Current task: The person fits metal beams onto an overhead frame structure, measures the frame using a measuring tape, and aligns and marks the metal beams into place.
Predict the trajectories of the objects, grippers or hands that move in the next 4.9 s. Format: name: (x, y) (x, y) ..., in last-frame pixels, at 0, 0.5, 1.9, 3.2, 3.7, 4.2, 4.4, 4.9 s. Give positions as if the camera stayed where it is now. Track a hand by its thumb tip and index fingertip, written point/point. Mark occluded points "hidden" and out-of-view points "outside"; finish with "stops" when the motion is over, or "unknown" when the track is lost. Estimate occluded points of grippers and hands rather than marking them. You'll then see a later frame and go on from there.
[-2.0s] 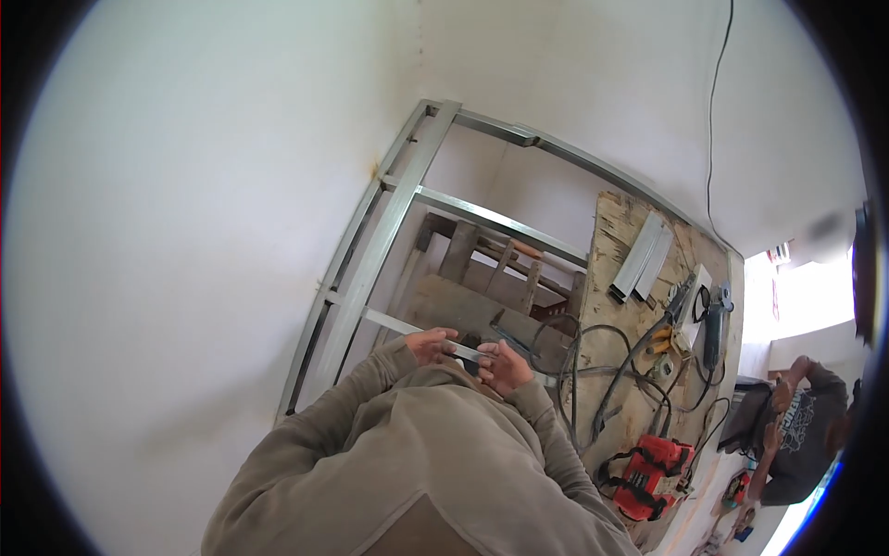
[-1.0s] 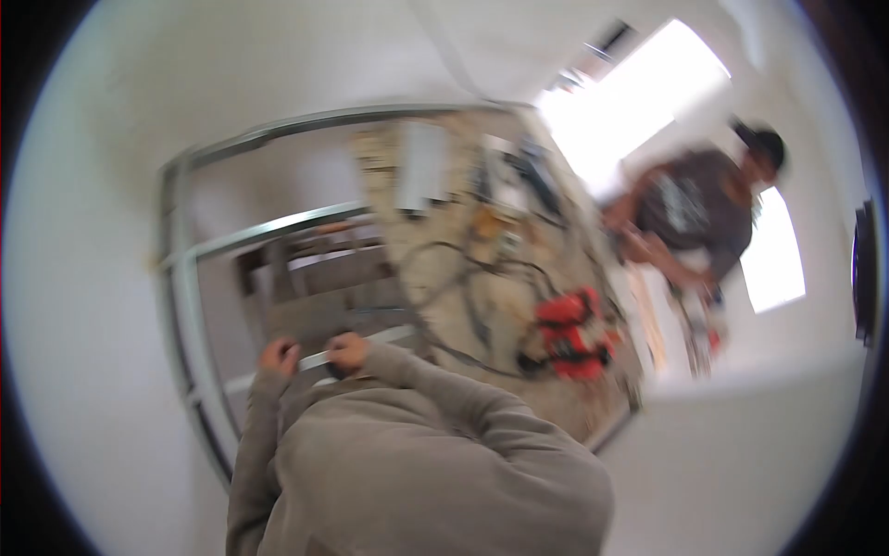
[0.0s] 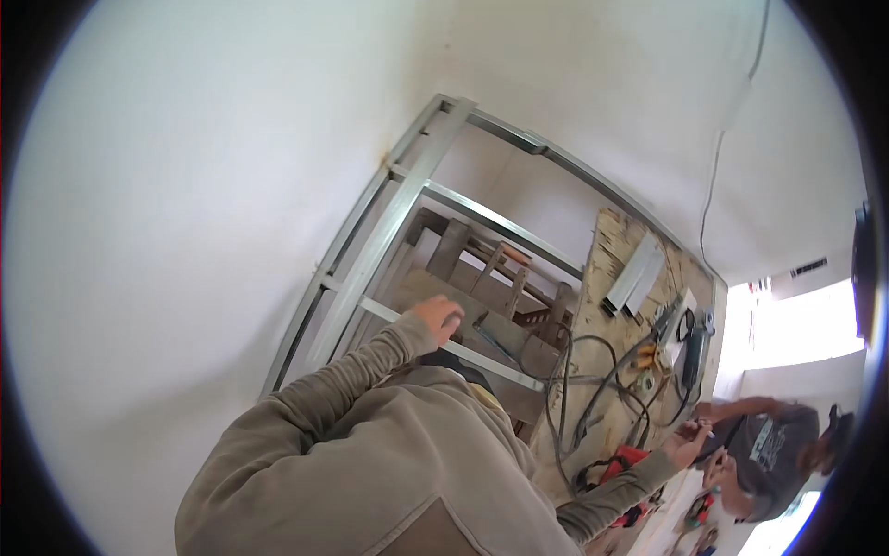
long galvanized metal beam: (356, 282) (362, 259) (386, 220) (372, 239) (351, 293) (348, 298) (348, 299) (335, 317)
yellow pencil: (699, 425) (551, 197) (473, 108) (434, 180) (365, 292) (357, 295) (370, 278) (299, 423)
left hand: (452, 319)/(453, 315) (392, 233)/(394, 222) (391, 230)/(393, 216) (384, 234)/(387, 223) (339, 324)/(327, 311) (340, 324)/(326, 313) (339, 326)/(327, 313) (309, 397)/(300, 375)
right hand: (707, 426)/(709, 422) (555, 195)/(554, 195) (472, 111)/(472, 110) (436, 181)/(438, 178) (365, 296)/(368, 288) (357, 293)/(363, 289) (370, 284)/(374, 278) (309, 418)/(302, 417)

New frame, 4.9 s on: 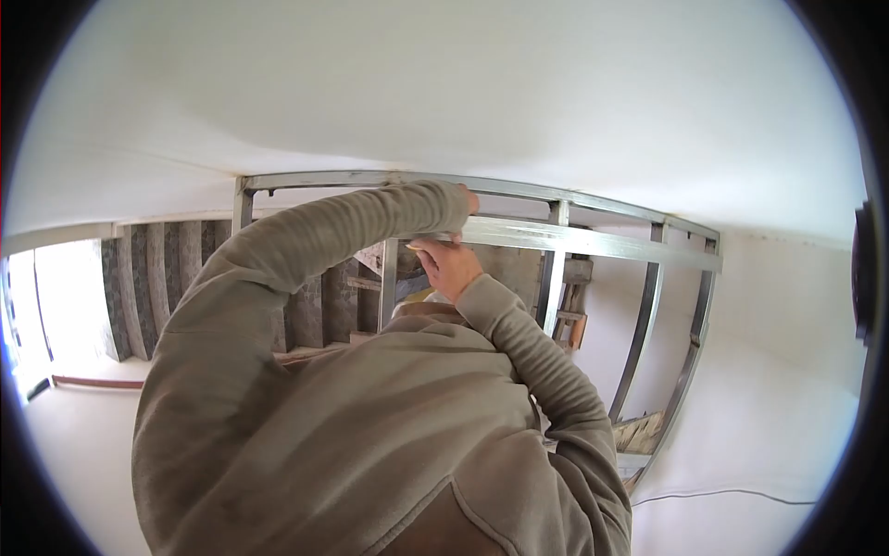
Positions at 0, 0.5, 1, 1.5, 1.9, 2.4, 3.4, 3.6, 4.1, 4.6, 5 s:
long galvanized metal beam: (542, 236) (534, 236) (531, 237) (500, 236) (475, 235) (556, 250) (607, 271) (614, 272) (660, 287) (707, 312) (716, 321)
yellow pencil: (417, 249) (476, 259) (532, 269) hidden hidden hidden hidden hidden hidden hidden hidden
left hand: (438, 238)/(452, 212) (445, 238)/(455, 210) (442, 229)/(436, 227) (354, 219)/(353, 227) (289, 223)/(295, 229) (346, 230)/(354, 229) (346, 225)/(350, 227) (345, 226)/(348, 226) (353, 227)/(357, 229) (348, 224)/(354, 229) (342, 223)/(349, 227)
right hand: (426, 255)/(422, 245) (399, 252)/(391, 241) (543, 271)/(543, 269) (660, 277)/(658, 276) (656, 270)/(653, 270) (599, 254)/(586, 254) (600, 248)/(586, 243) (599, 246)/(585, 243) (682, 271)/(669, 272) (678, 257)/(665, 261) (675, 257)/(663, 259)

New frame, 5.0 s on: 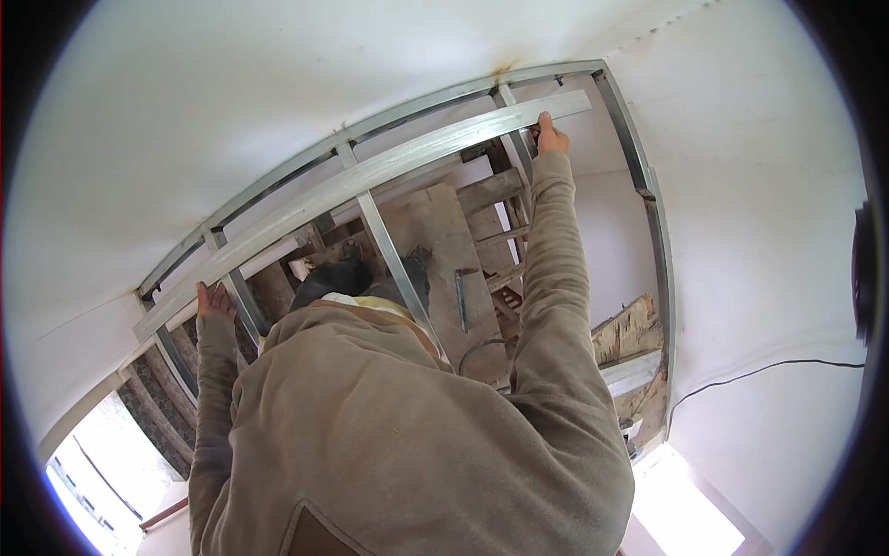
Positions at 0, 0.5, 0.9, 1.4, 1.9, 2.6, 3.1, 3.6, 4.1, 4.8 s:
long galvanized metal beam: (336, 189) (646, 423) outside outside outside outside (265, 235) (146, 340) (164, 324) (236, 242)
left hand: (195, 286)/(215, 281) (300, 241)/(296, 220) (422, 284)/(448, 257) (447, 312)/(460, 290) (426, 278)/(427, 262) (365, 288)/(380, 278) (191, 329)/(199, 322) (198, 287)/(208, 279) (197, 288)/(211, 279) (209, 279)/(224, 271)
right hand: (543, 112)/(535, 123) (540, 161)/(544, 160) (460, 304)/(472, 289) (453, 315)/(457, 307) (451, 306)/(450, 302) (548, 198)/(543, 192) (540, 106)/(540, 111) (540, 109)/(540, 117) (545, 108)/(546, 116) (540, 111)/(538, 118)

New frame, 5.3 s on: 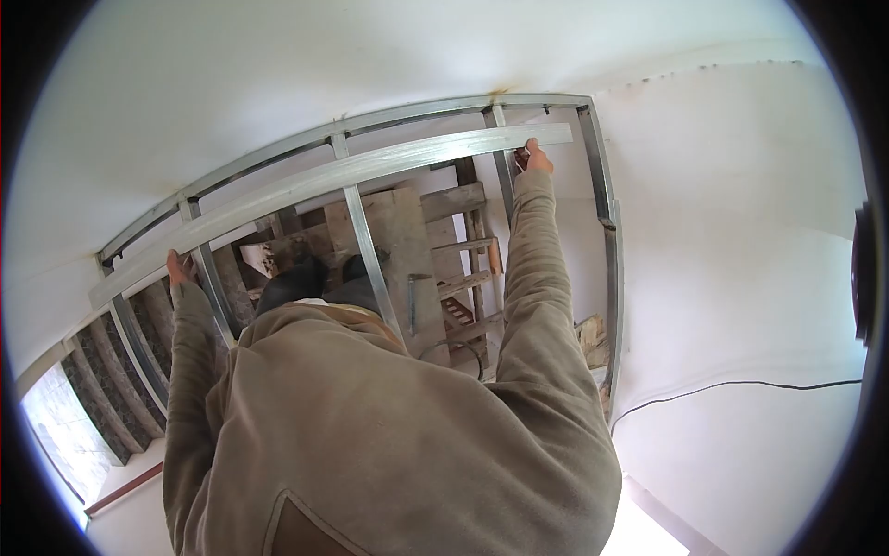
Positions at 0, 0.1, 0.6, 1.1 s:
long galvanized metal beam: (317, 181) (318, 181) (324, 178) (292, 189)
right hand: (532, 137)/(525, 143) (531, 138)/(525, 142) (533, 138)/(526, 142) (533, 156)/(527, 156)

